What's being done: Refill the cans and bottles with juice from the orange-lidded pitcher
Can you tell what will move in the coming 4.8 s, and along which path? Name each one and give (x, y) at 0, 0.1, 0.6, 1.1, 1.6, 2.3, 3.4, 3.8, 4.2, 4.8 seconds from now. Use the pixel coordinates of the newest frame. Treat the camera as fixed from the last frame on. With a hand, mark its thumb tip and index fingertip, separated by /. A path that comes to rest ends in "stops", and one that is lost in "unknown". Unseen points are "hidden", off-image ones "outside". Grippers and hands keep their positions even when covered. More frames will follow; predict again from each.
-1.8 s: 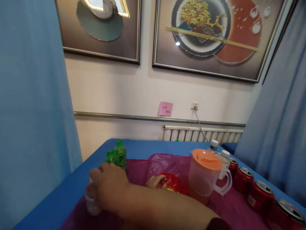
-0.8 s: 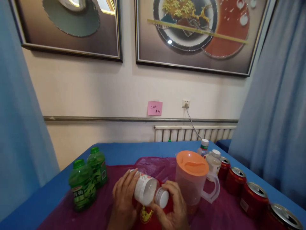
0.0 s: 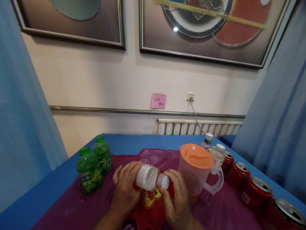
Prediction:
clear bottle with white floral label: (146, 177) (146, 177) (147, 176) (145, 174) (143, 175) (148, 176) (151, 179) (151, 180) (152, 183) (151, 184)
white bottle cap: (164, 181) (164, 182) (164, 181) (167, 186) (188, 208) (197, 225) stops
orange-lidded pitcher: (194, 172) (194, 172) (194, 172) (194, 172) (194, 172) (194, 172) (200, 162) (194, 156) stops
left hand: (143, 180)/(143, 167) (143, 180)/(143, 167) (143, 180)/(143, 165) (144, 179)/(139, 163) (151, 184)/(142, 173) (153, 186)/(147, 172) (153, 189)/(149, 169) (154, 193)/(151, 171) (155, 196)/(153, 176) (155, 199)/(154, 175)
right hand: (164, 189)/(165, 176) (164, 189)/(166, 175) (160, 191)/(166, 171) (167, 194)/(168, 176) (188, 214)/(192, 210) (218, 208)/(224, 195) (209, 136)/(218, 148) (193, 132)/(210, 140) (187, 134)/(205, 139) (183, 136)/(201, 138)

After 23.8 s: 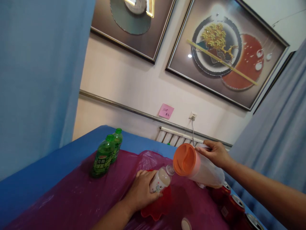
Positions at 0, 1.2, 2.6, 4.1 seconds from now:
orange-lidded pitcher: (198, 166) (198, 167) (198, 167) (189, 173)
left hand: (160, 197)/(161, 177) (160, 198)/(161, 176) (161, 198)/(161, 177) (162, 184)/(158, 166)
right hand: (195, 148)/(209, 153) (195, 148)/(209, 154) (195, 148)/(209, 154) (212, 170)/(206, 177)

